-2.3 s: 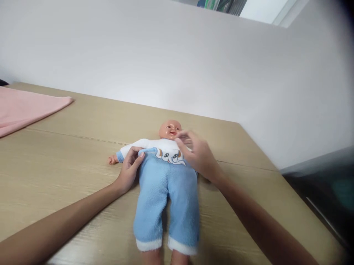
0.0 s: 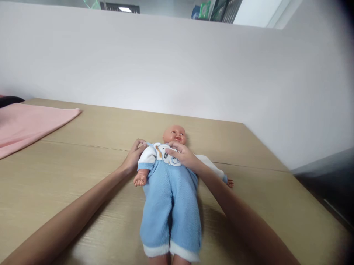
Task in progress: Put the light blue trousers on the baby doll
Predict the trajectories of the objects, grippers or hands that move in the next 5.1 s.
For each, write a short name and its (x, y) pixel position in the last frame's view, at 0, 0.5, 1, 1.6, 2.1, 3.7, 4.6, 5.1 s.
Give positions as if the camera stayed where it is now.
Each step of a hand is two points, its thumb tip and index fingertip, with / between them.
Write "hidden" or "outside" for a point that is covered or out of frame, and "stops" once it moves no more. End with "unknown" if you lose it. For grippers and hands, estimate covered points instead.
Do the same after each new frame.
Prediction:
right hand: (163, 150)/(164, 151) (171, 149)/(169, 146) (171, 148)/(171, 147) (176, 153)/(183, 155) (204, 179)/(204, 160) (194, 164)/(188, 164) unknown

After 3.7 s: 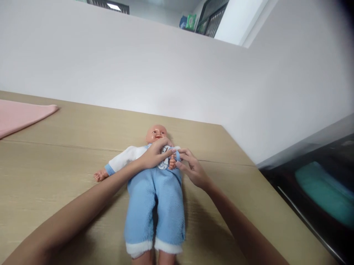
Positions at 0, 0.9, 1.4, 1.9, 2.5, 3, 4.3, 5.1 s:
left hand: (177, 150)/(173, 151) (174, 151)/(168, 153) (169, 148)/(166, 149) (166, 148)/(165, 147) (170, 150)/(168, 148) (171, 149)/(170, 146) (141, 158)/(135, 159) (132, 164)/(130, 165)

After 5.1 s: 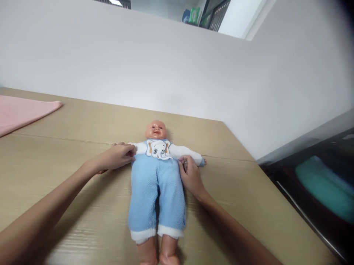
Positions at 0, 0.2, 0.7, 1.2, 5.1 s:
light blue fleece trousers: (158, 185) (158, 184) (158, 186) (157, 187) (107, 175)
left hand: (134, 157)/(132, 158) (132, 156)/(132, 157) (179, 164)/(182, 153) (181, 147)/(179, 139) unknown
right hand: (180, 162)/(180, 161) (184, 161)/(184, 158) (196, 164)/(199, 155) (192, 156)/(194, 141) (137, 164)/(142, 167)

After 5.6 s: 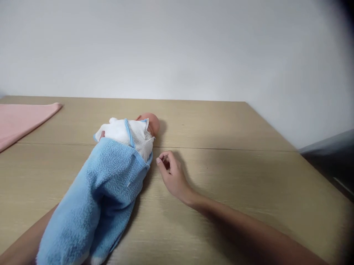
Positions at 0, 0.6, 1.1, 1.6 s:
baby doll in white top: hidden (137, 146) (154, 158) (167, 168)
light blue fleece trousers: (115, 192) (125, 194) (143, 207) (161, 210)
right hand: (157, 159)/(159, 162) (182, 161)/(176, 166) (190, 163)/(178, 166) (205, 154)/(197, 168)

